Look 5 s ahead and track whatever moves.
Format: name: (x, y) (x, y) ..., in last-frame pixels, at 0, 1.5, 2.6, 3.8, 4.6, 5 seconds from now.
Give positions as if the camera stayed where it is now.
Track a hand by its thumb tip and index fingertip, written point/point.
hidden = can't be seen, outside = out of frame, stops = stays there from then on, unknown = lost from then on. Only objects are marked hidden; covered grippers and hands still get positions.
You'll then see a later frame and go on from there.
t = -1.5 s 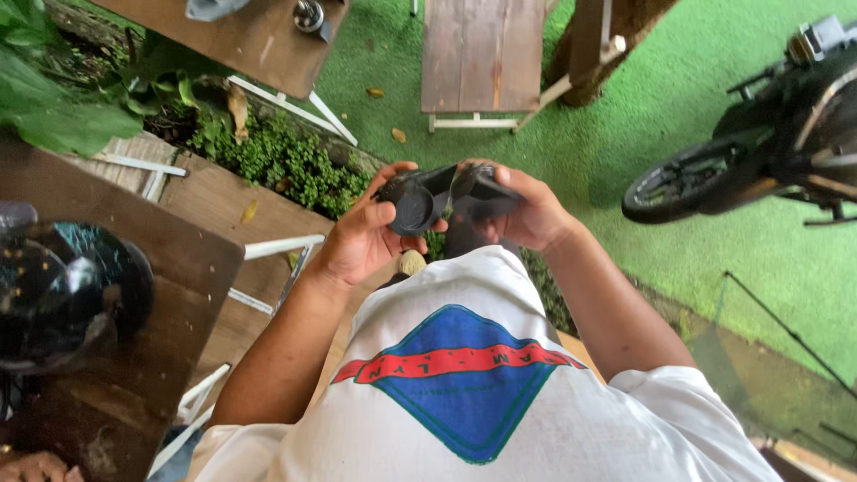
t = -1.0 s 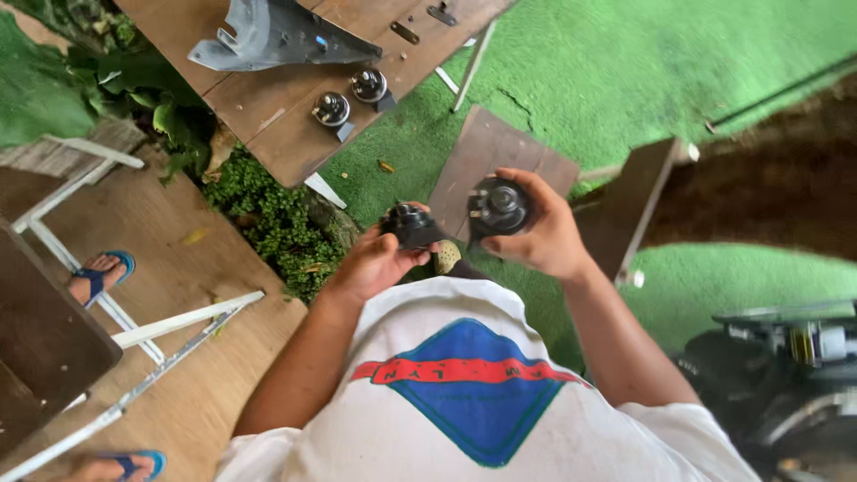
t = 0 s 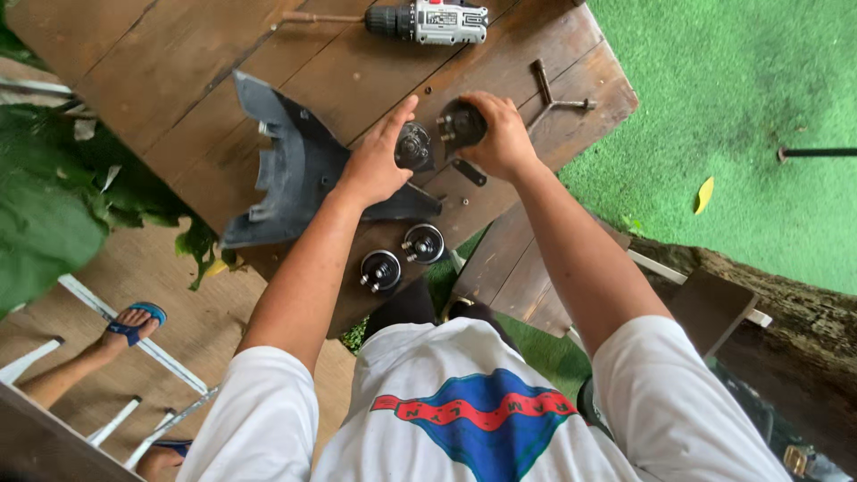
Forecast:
black snail horn: (412, 147) (397, 125) stops
chrome-rimmed round horn: (380, 270) (380, 270) (400, 247) (410, 217) (409, 212) (411, 219)
chrome-rimmed round horn: (423, 244) (423, 244) (465, 225) (475, 201) stops
left hand: (408, 173)/(409, 94) (384, 303)/(351, 262) (414, 275)/(393, 225) (422, 247)/(404, 191) (413, 246)/(408, 186) (380, 223)/(408, 190)
right hand: (462, 158)/(464, 99) (478, 279)/(477, 263) (462, 253)/(467, 212) (462, 231)/(487, 181) (479, 231)/(483, 174) (496, 227)/(478, 175)

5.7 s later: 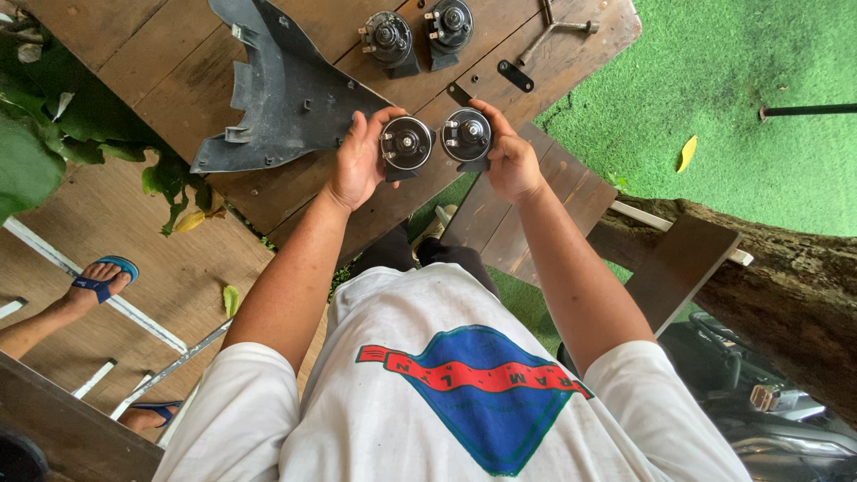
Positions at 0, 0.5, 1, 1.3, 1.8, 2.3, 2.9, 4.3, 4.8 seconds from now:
chrome-rimmed round horn: (406, 143) (407, 146) (406, 147) (434, 161) (622, 278) (730, 479) hidden (680, 471) (618, 414)
chrome-rimmed round horn: (466, 135) (466, 136) (466, 137) (497, 161) (654, 309) outside outside (718, 481) (657, 393)
left hand: (355, 112)/(403, 113) (357, 115)/(404, 114) (359, 116)/(404, 117) (405, 128)/(436, 130) (638, 251)/(634, 257) (754, 481)/(733, 459) outside (691, 469)/(715, 450) (611, 409)/(648, 390)
right hand: (495, 150)/(472, 103) (495, 152)/(472, 105) (496, 154)/(472, 106) (527, 177)/(505, 128) (674, 350)/(670, 288) outside outside outside/(731, 472) (643, 417)/(656, 373)

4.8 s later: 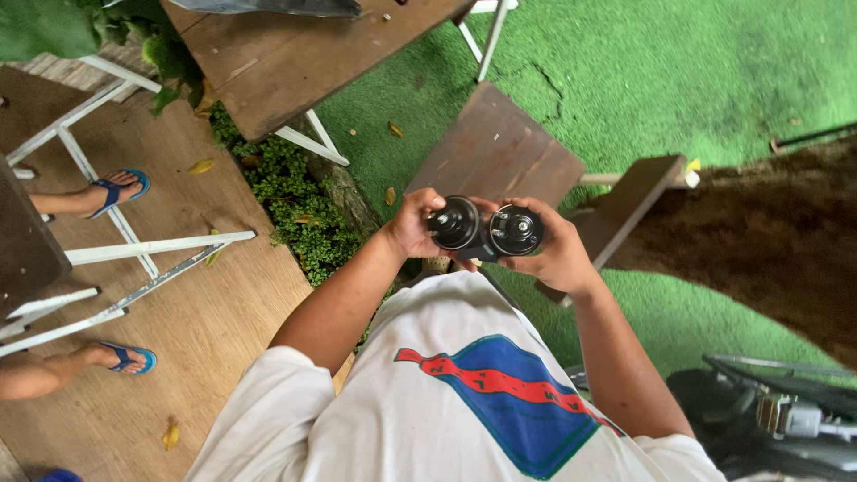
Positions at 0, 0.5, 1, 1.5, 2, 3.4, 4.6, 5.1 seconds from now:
chrome-rimmed round horn: (454, 224) (366, 108) (345, 61) (338, 44) (326, 45) (633, 390) outside outside
chrome-rimmed round horn: (516, 230) (443, 90) (401, 43) (395, 40) (395, 27) hidden hidden hidden
left hand: (437, 199)/(495, 207) (348, 91)/(372, 83) (321, 38)/(345, 46) (301, 12)/(340, 30) (295, 12)/(330, 32) (643, 384)/(652, 380) outside outside
right hand: (502, 263)/(513, 203) (445, 128)/(439, 62) (404, 71)/(403, 21) (393, 67)/(400, 21) (397, 60)/(397, 7) (619, 470)/(628, 463) outside outside

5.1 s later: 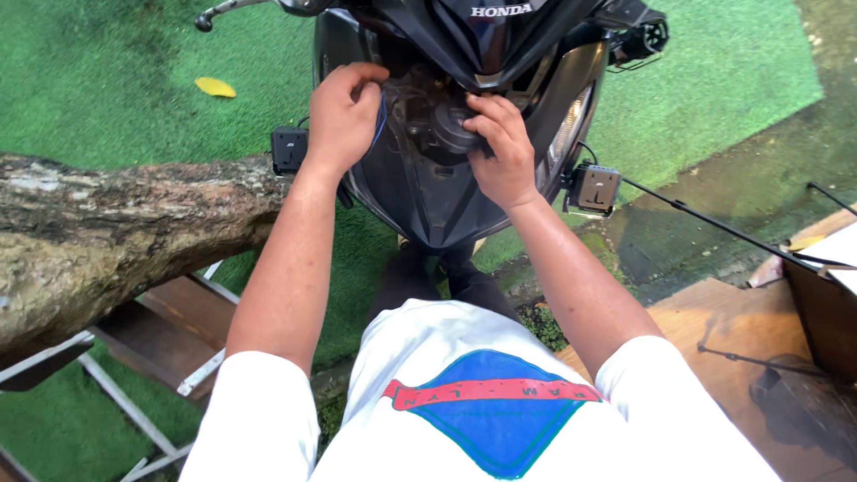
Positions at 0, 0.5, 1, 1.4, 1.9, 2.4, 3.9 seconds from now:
chrome-rimmed round horn: (453, 129) (447, 188) (457, 192) (463, 195) (443, 201) (463, 127) (452, 93)
left hand: (372, 83)/(382, 73) (439, 244)/(427, 147) (444, 251)/(435, 153) (453, 255)/(441, 156) (437, 259)/(436, 226) (375, 104)/(378, 93) (383, 128)/(396, 105)
right hand: (474, 148)/(470, 124) (456, 200)/(478, 201) (460, 205)/(493, 205) (462, 204)/(500, 205) (462, 225)/(481, 186) (479, 132)/(472, 126) (472, 86)/(481, 97)

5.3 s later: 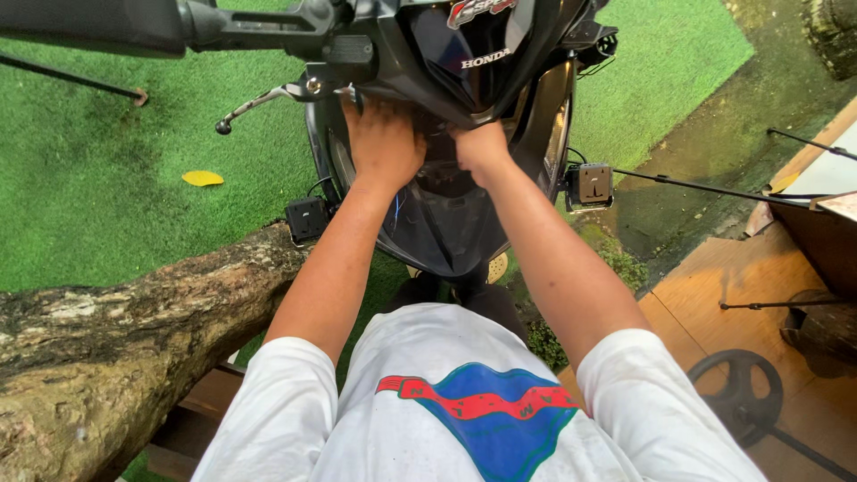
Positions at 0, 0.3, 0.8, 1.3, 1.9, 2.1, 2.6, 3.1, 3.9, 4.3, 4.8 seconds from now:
left hand: (418, 131)/(402, 101) (418, 132)/(403, 102) (423, 126)/(414, 106) (428, 115)/(417, 104) (419, 131)/(405, 111) (416, 131)/(402, 119) (416, 133)/(407, 121) (418, 133)/(407, 120) (361, 160)/(368, 143) (351, 185)/(360, 174) (333, 232)/(339, 219)
right hand: (448, 126)/(455, 122) (442, 129)/(444, 131) (447, 128)/(450, 122) (442, 134)/(446, 132) (427, 141)/(432, 121) (426, 142)/(432, 121) (424, 142)/(429, 122) (424, 142)/(426, 126) (429, 143)/(431, 129) (433, 140)/(433, 136) (456, 148)/(455, 124)

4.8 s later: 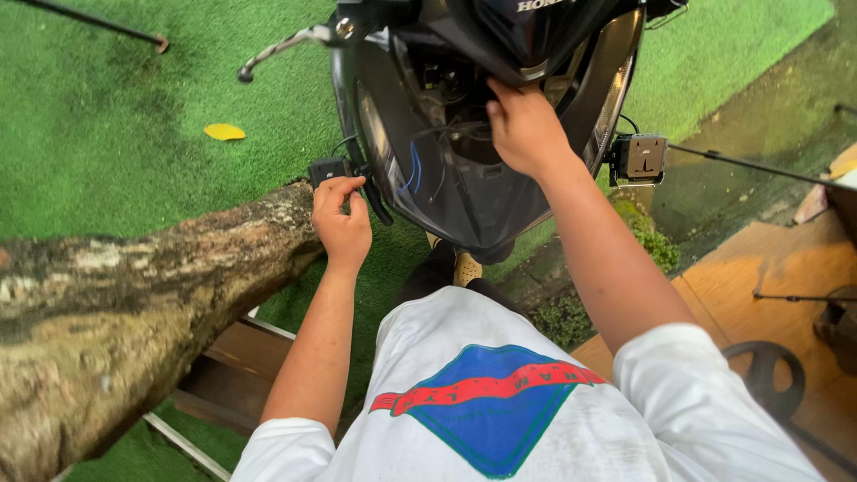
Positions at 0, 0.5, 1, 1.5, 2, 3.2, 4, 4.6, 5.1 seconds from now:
left hand: (355, 195)/(362, 182) (380, 371)/(381, 360) outside outside outside outside outside outside outside
right hand: (494, 109)/(494, 81) (418, 364)/(398, 360) outside outside outside outside outside outside outside

